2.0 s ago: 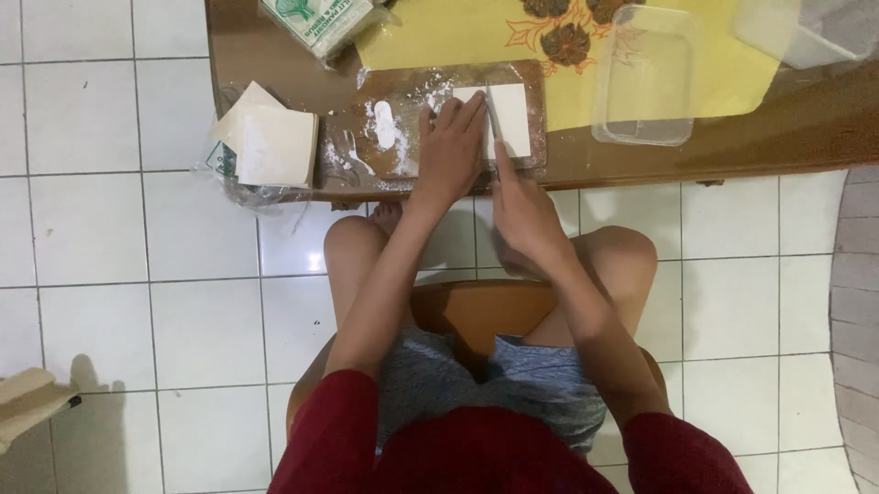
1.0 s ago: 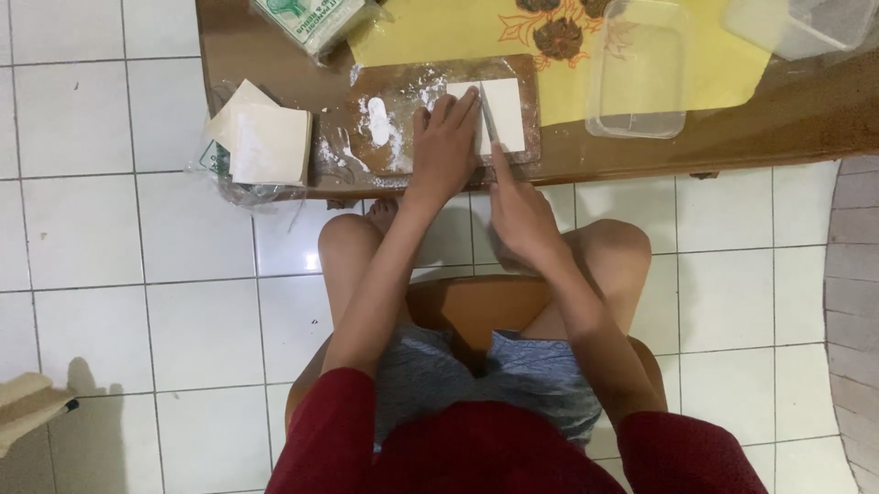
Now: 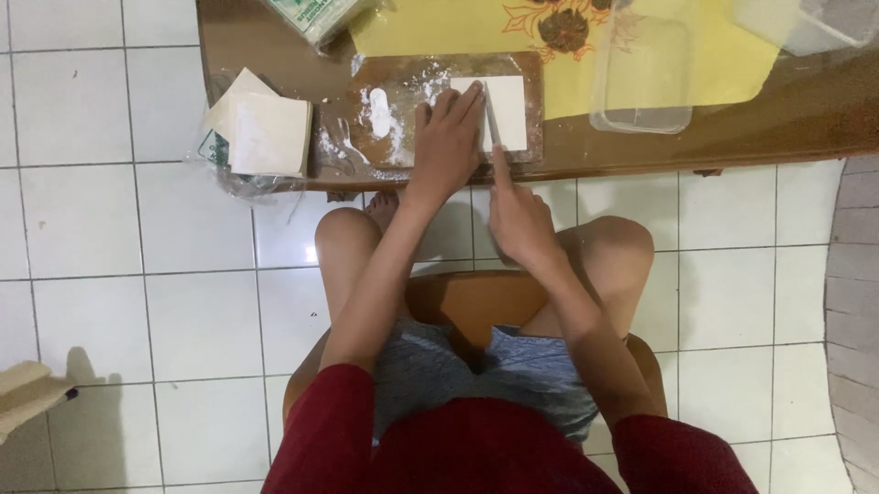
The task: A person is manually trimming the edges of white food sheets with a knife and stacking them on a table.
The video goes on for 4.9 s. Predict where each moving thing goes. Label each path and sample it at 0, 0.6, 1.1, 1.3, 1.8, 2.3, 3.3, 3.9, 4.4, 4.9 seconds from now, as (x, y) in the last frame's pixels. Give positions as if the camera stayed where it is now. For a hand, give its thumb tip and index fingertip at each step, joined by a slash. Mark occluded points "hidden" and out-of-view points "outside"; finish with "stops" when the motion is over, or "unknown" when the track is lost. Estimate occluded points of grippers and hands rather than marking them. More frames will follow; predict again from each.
dark-handled kitchen knife: (496, 141) (495, 139) (496, 157) (497, 150) (496, 150) (495, 148) (495, 150) (566, 119) (500, 160) (495, 164)
left hand: (476, 138)/(481, 93) (473, 136)/(481, 95) (474, 132)/(480, 95) (474, 131)/(481, 94) (474, 131)/(480, 95) (471, 133)/(481, 93) (472, 131)/(480, 93) (436, 100)/(444, 69) (478, 130)/(468, 84) (479, 132)/(471, 88)
right hand: (493, 192)/(498, 145) (492, 193)/(498, 142) (494, 214)/(500, 167) (493, 203)/(499, 153) (493, 209)/(498, 156) (492, 203)/(497, 149) (491, 208)/(499, 153) (552, 183)/(574, 132) (499, 222)/(508, 177) (496, 235)/(500, 181)

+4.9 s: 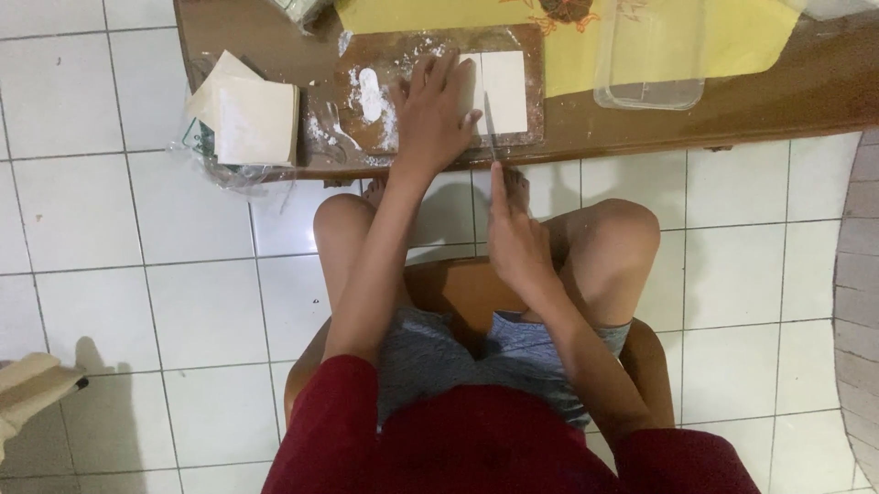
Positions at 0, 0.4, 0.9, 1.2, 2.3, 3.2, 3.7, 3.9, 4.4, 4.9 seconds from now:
dark-handled kitchen knife: (493, 147) (492, 146) (492, 153) (491, 134) (549, 121) (549, 124) (549, 126) (552, 120) (556, 116) (571, 114)
white dough sheet, cut into small squares: (489, 93) (489, 93) (489, 93) (489, 93) (497, 87) (507, 92) (506, 92) (507, 93) (510, 103) (515, 107)
left hand: (475, 113)/(466, 65) (478, 112)/(464, 55) (475, 109)/(462, 48) (473, 113)/(464, 51) (494, 96)/(488, 26) (496, 99)/(491, 113) (466, 84)/(501, 52) (490, 72)/(496, 45) (503, 90)/(493, 45) (496, 92)/(473, 49)
right hand: (495, 221)/(498, 165) (499, 223)/(497, 161) (491, 226)/(497, 170) (490, 206)/(497, 150) (529, 172)/(556, 130) (533, 176)/(555, 133) (528, 178)/(544, 148) (527, 174)/(533, 170) (525, 170)/(536, 169) (537, 165)/(548, 151)

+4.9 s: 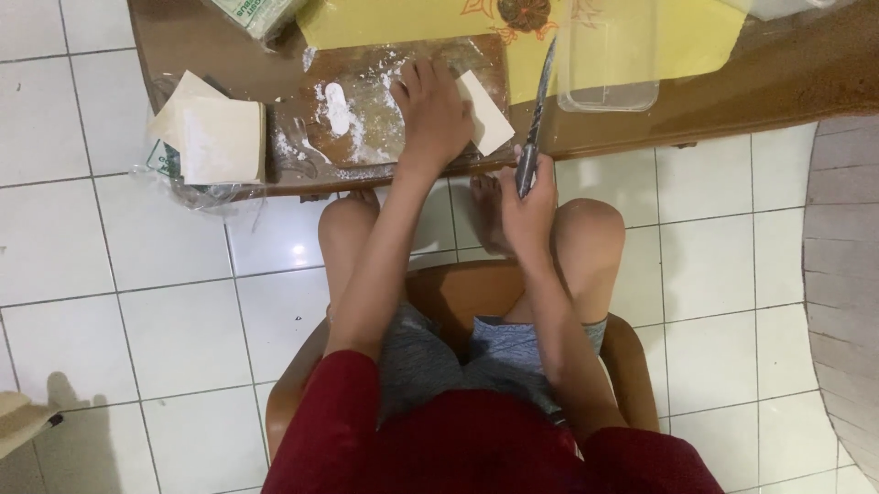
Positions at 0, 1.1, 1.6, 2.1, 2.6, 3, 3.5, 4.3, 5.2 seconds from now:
dark-handled kitchen knife: (537, 118) (475, 133) (456, 146) (456, 146) (455, 145) (456, 144) (455, 147) (456, 139) (455, 149)
white dough sheet, cut into small squares: (483, 114) (444, 116) (455, 115) stops
left hand: (464, 100)/(438, 60) (424, 129)/(429, 103) (429, 134)/(432, 107) (425, 133)/(445, 111) (432, 135)/(445, 113) (427, 134)/(446, 109) (434, 135)/(446, 112) (425, 132)/(444, 112) (433, 132)/(444, 113)
right hand: (508, 169)/(517, 155) (472, 179)/(499, 128) (451, 205)/(464, 161) (452, 205)/(462, 161) (454, 205)/(461, 159) (455, 208)/(461, 161) (454, 216)/(459, 165) (460, 207)/(465, 153) (459, 215)/(462, 162)

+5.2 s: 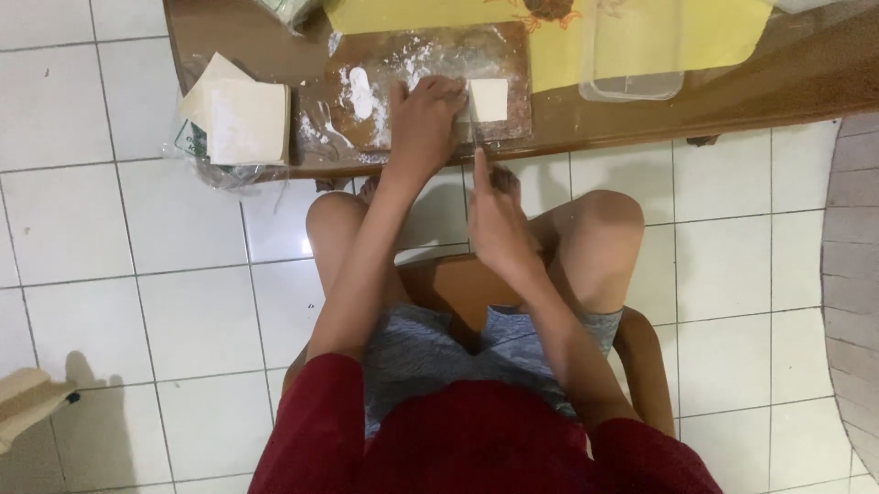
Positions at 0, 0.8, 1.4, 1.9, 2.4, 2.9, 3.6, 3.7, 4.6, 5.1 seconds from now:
dark-handled kitchen knife: (477, 134) (477, 153) (479, 147) (475, 144) (481, 143) (478, 126) (478, 144) (488, 153) (529, 138) (546, 130)
left hand: (453, 119)/(465, 100) (456, 123)/(465, 104) (452, 125)/(465, 104) (449, 121)/(465, 95) (453, 119)/(466, 99) (445, 118)/(464, 101) (447, 113)/(463, 100) (444, 116)/(461, 104) (460, 121)/(455, 88) (486, 93)/(485, 62)
right hand: (477, 200)/(483, 148) (475, 214)/(482, 166) (481, 216)/(484, 164) (481, 206)/(479, 158) (485, 206)/(489, 156) (477, 190)/(485, 137) (477, 205)/(486, 156) (491, 211)/(498, 166) (528, 181)/(535, 143) (545, 178)/(555, 138)

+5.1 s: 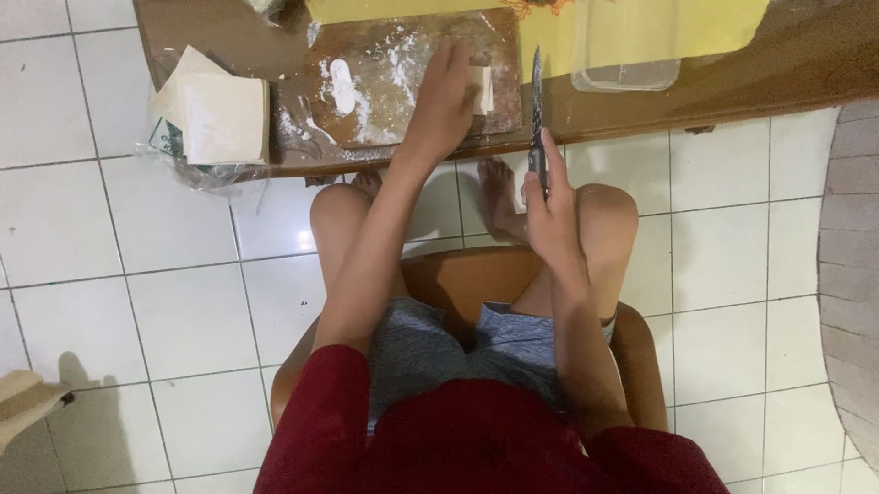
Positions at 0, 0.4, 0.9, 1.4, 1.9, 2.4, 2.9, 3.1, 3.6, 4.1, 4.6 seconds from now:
dark-handled kitchen knife: (537, 123) (538, 121) (535, 118) (656, 95) (612, 48) (627, 70) (665, 52) (673, 54) (695, 41) (694, 54) (534, 100)
white dough sheet, cut into small squares: (479, 91) (481, 89) (479, 92) (478, 95) (464, 78) (480, 80) (582, 62) (574, 64) (556, 68) stops
clear rectangular plastic container: (626, 32) (626, 32) (626, 32) (626, 32) (626, 32) (616, 58) (607, 62) (610, 68) (617, 55) (603, 56) (589, 53)
left hand: (474, 84)/(472, 52) (485, 110)/(478, 74) (469, 113)/(477, 71) (509, 113)/(487, 78) (475, 103)/(475, 50) (486, 106)/(481, 56) (544, 78)/(601, 49) (550, 62)/(628, 19) (508, 82)/(552, 43) (431, 73)/(439, 33) (194, 126)/(164, 111)
right hand: (535, 174)/(546, 132) (533, 174)/(546, 131) (530, 174)/(544, 130) (593, 143)/(614, 143) (596, 80)/(606, 79) (564, 123)/(626, 127) (611, 90)/(641, 112) (621, 91)/(647, 109) (660, 76)/(664, 93) (667, 73)/(666, 75) (544, 97)/(550, 119)

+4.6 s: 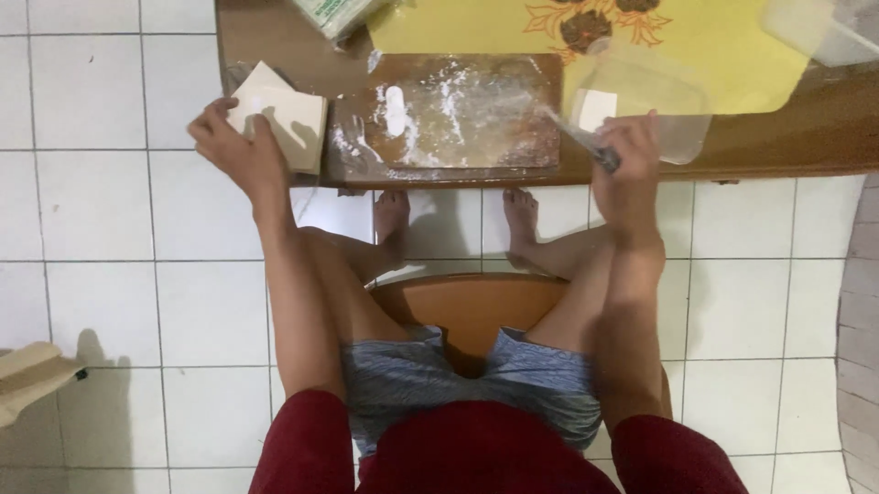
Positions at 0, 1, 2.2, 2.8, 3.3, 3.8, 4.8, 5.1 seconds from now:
dark-handled kitchen knife: (580, 137) (620, 153) (651, 150) (609, 104) (637, 116) (524, 197) (492, 133) (505, 130)
whole square white dough sheet: (258, 96) (264, 95) (291, 74) (478, 107) (496, 109) (468, 109) (460, 124) (461, 125)
left hand: (259, 123)/(237, 106) (237, 117)/(206, 97) (241, 81)/(237, 76) (441, 95)/(445, 83) (457, 91)/(452, 80) (406, 84)/(461, 50) (433, 135)/(451, 92) (436, 124)/(457, 82)
right hand: (590, 136)/(594, 156) (614, 138)/(614, 158) (635, 131)/(623, 138) (519, 149)/(545, 163) (534, 128)/(566, 147) (498, 166)/(526, 171) (510, 148)/(521, 169) (515, 143)/(527, 169)

